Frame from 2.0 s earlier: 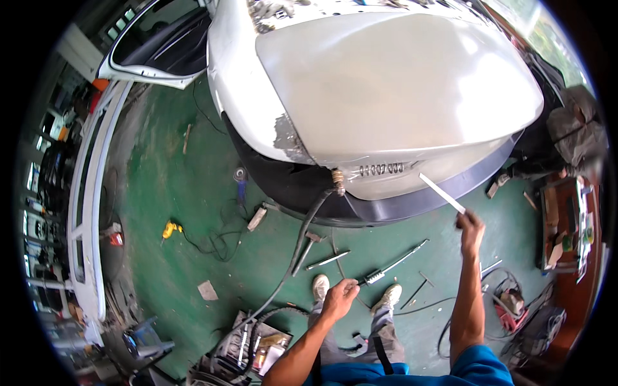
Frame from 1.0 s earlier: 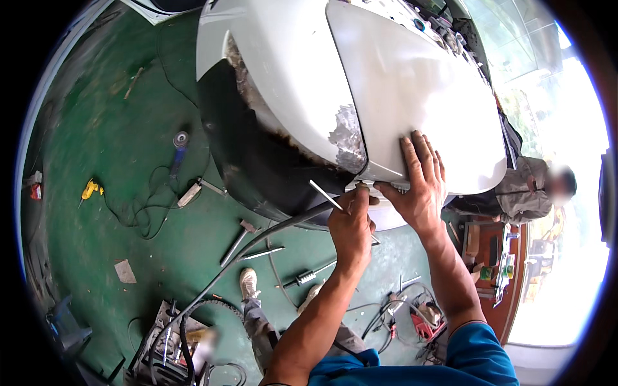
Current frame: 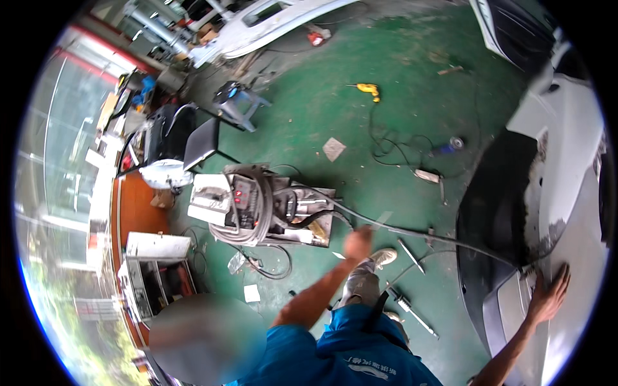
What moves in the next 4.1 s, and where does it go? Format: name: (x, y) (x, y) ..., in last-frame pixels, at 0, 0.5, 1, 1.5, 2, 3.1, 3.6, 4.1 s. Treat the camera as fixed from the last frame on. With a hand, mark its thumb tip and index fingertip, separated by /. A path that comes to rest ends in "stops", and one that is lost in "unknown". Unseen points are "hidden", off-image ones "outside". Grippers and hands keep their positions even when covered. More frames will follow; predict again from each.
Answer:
left hand: (371, 231)/(370, 229) (214, 194)/(212, 194) (437, 197)/(437, 177) (557, 263)/(569, 249) stops
right hand: (548, 273)/(568, 264) (546, 291)/(567, 282) (512, 322)/(514, 319) (528, 302)/(529, 296) (531, 303)/(527, 296) (527, 302)/(526, 302) (516, 314)/(516, 308) (531, 303)/(530, 295)

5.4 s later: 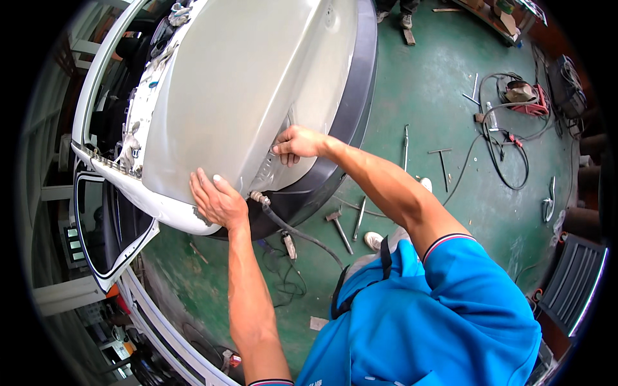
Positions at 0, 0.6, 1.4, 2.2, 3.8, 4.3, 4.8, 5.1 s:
bunch of metal pull rings: (273, 154) (294, 167) (273, 156) (275, 157) (267, 167) stops
right hand: (275, 149)/(278, 156) (293, 160)/(289, 163) (269, 158)/(269, 159) (276, 162)/(273, 161) (268, 169)/(268, 164) (272, 167)/(270, 168) (273, 171)/(277, 165) (271, 170)/(268, 171)

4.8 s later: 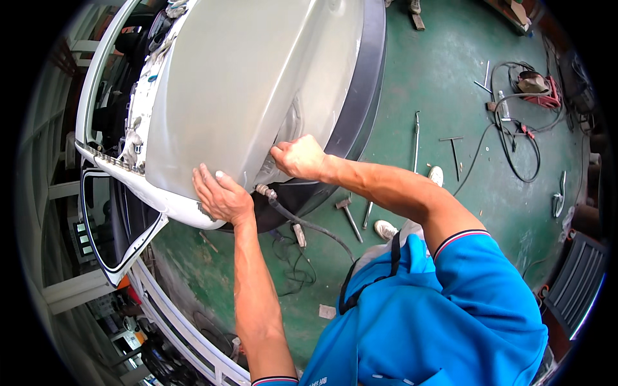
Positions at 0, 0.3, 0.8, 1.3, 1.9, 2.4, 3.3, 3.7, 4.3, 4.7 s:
bunch of metal pull rings: (275, 154) (275, 155) (275, 154) (327, 176) (276, 163) (276, 161) (305, 169) (320, 173) (278, 164) (273, 166)
left hand: (218, 173)/(203, 165) (219, 174)/(203, 166) (218, 175)/(203, 167) (219, 172)/(203, 164) (219, 173)/(203, 164) (221, 173)/(204, 166) (228, 161)/(205, 158) (227, 169)/(206, 163) (223, 172)/(204, 163) (221, 174)/(203, 165)
right hand: (280, 161)/(284, 156) (277, 161)/(274, 162) (279, 162)/(282, 158) (317, 165)/(311, 174) (275, 169)/(276, 160) (274, 161)/(276, 162) (284, 148)/(294, 147) (310, 166)/(310, 174) (274, 169)/(276, 160) (270, 170)/(272, 165)

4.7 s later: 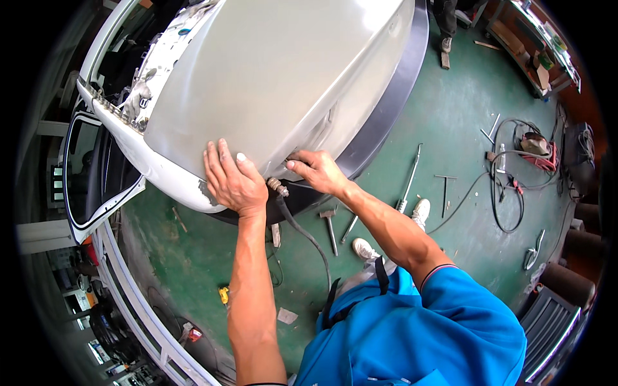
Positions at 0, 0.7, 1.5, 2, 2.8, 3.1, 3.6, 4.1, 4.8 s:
bunch of metal pull rings: (292, 161) (292, 162) (287, 162) (290, 160) (286, 166) (284, 169) (286, 165) (363, 233) hidden
left hand: (239, 155)/(221, 140) (241, 153)/(225, 138) (237, 154)/(222, 141) (239, 152)/(223, 138) (241, 153)/(224, 138) (237, 155)/(223, 140) (239, 154)/(224, 139) (246, 160)/(223, 149) (334, 302)/(333, 295)
right hand: (289, 165)/(290, 161) (291, 163)/(291, 161) (290, 166)/(297, 162) (291, 162)/(293, 160) (298, 172)/(298, 170) (282, 174)/(297, 173) (287, 171)/(291, 164) (355, 209)/(346, 227) (349, 325)/(340, 324)

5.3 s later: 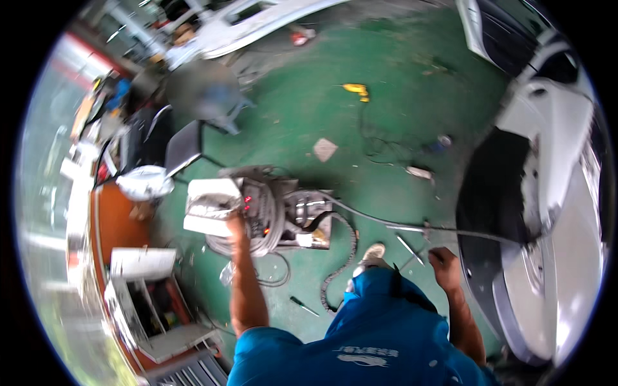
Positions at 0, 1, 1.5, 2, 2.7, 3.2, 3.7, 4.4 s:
brass ground clamp with thick cable: (530, 245) (532, 244) (529, 243) (450, 273) hidden hidden hidden hidden
left hand: (245, 208)/(246, 208) (361, 213)/(360, 207) (337, 213)/(334, 206) (310, 224)/(312, 224) (418, 195)/(419, 191) (569, 246)/(576, 230) (567, 244)/(571, 225) (570, 253)/(576, 225)
right hand: (433, 257)/(434, 254) (531, 238)/(523, 243) (532, 237)/(525, 230) (442, 261)/(438, 264) (497, 296)/(496, 295) unknown

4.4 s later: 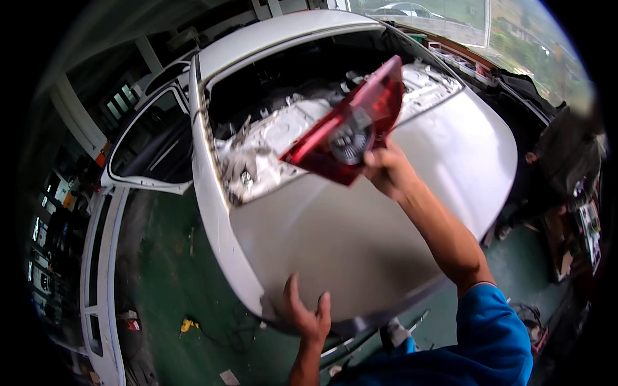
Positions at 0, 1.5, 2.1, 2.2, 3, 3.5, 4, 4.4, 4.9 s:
red tail light: (350, 127) (350, 369) (348, 365) (345, 363) (360, 331) (355, 320) stops
left hand: (330, 299)/(295, 281) (313, 368)/(316, 357) (309, 364)/(313, 346) (307, 362)/(309, 343) (327, 334)/(324, 315) (325, 323)/(320, 315) (324, 319)/(319, 314) (321, 315)/(316, 310) (319, 315)/(313, 307)
right hand: (365, 157)/(358, 135) (357, 333)/(353, 335) (350, 328)/(349, 329) (349, 325)/(348, 326) (408, 306)/(388, 300) (380, 308)/(389, 289) (380, 305)/(393, 286) (373, 304)/(398, 283) (366, 307)/(392, 291)

